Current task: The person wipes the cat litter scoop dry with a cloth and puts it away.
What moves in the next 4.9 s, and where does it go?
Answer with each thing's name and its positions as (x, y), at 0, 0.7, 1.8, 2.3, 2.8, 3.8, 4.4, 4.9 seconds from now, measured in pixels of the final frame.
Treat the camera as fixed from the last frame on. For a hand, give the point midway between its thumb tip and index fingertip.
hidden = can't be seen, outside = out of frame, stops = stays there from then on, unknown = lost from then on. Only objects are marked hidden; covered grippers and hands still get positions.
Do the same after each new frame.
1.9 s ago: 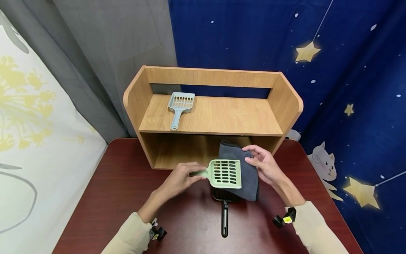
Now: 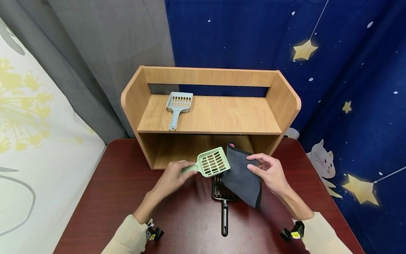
light green litter scoop: (207, 164) (214, 156) (213, 155) (209, 159) (207, 158) (193, 152) (193, 147) (195, 146)
dark gray cloth: (243, 175) (221, 181) (220, 181) (234, 172) (244, 170) (259, 172) (259, 172) (256, 173)
left hand: (193, 169) (204, 168) (202, 164) (199, 166) (194, 165) (186, 160) (190, 159) (192, 158)
right hand: (244, 164) (217, 180) (218, 172) (234, 159) (248, 156) (265, 157) (265, 158) (261, 159)

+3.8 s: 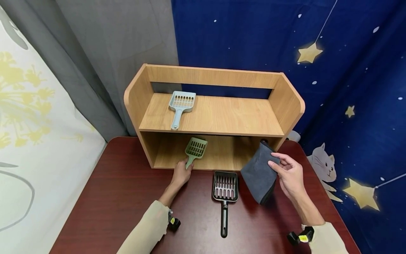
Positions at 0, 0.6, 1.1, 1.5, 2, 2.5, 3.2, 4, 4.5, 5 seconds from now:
left hand: (187, 160) (191, 159) (193, 158) (197, 156) (199, 158) (211, 178) (220, 195) (212, 194) (209, 196) (209, 197)

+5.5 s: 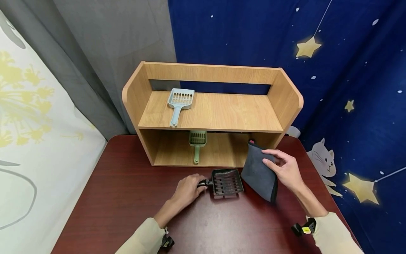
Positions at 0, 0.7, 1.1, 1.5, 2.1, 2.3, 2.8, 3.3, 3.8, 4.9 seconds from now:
dark gray cloth: (259, 171) (232, 177) (239, 180) (246, 175) (238, 175) (240, 175) (248, 174) (249, 166) (224, 165) (224, 162)
left hand: (203, 185) (209, 180) (211, 182) (208, 179) (209, 178) (209, 178) (203, 177) (199, 178) (208, 184) (205, 182)
right hand: (260, 157) (221, 163) (223, 173) (236, 163) (218, 169) (222, 169) (243, 160) (249, 155) (226, 162) (227, 159)

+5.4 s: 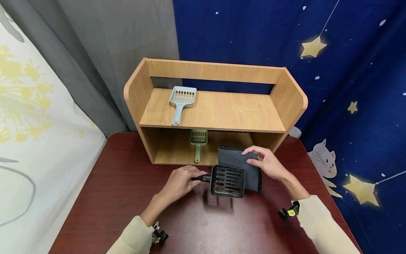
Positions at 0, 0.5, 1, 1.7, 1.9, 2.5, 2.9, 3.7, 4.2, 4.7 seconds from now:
black litter scoop: (219, 181) (220, 173) (225, 173) (216, 169) (220, 169) (214, 170) (212, 169) (210, 163) (215, 156) (212, 160)
dark gray cloth: (242, 166) (248, 161) (230, 154) (248, 160) (241, 154) (245, 162) (251, 164) (244, 171) (221, 177) (236, 172)
left hand: (200, 178) (200, 173) (205, 171) (196, 169) (200, 169) (195, 170) (191, 170) (192, 170) (202, 167) (198, 167)
right hand: (241, 158) (253, 150) (240, 147) (254, 145) (247, 146) (249, 149) (258, 150) (246, 162) (217, 174) (235, 157)

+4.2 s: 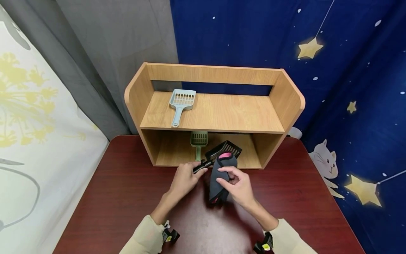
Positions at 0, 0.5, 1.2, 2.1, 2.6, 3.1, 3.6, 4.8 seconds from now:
black litter scoop: (215, 157) (211, 161) (214, 157) (212, 166) (213, 161) (218, 157) (221, 152) (226, 146)
dark gray cloth: (221, 178) (236, 173) (219, 183) (244, 174) (260, 177) (279, 178) (295, 180) (274, 185)
left hand: (202, 168) (198, 168) (201, 168) (197, 174) (201, 171) (208, 167) (214, 166) (224, 159)
right hand: (216, 175) (235, 158) (216, 171) (249, 164) (266, 166) (286, 170) (303, 171) (267, 186)

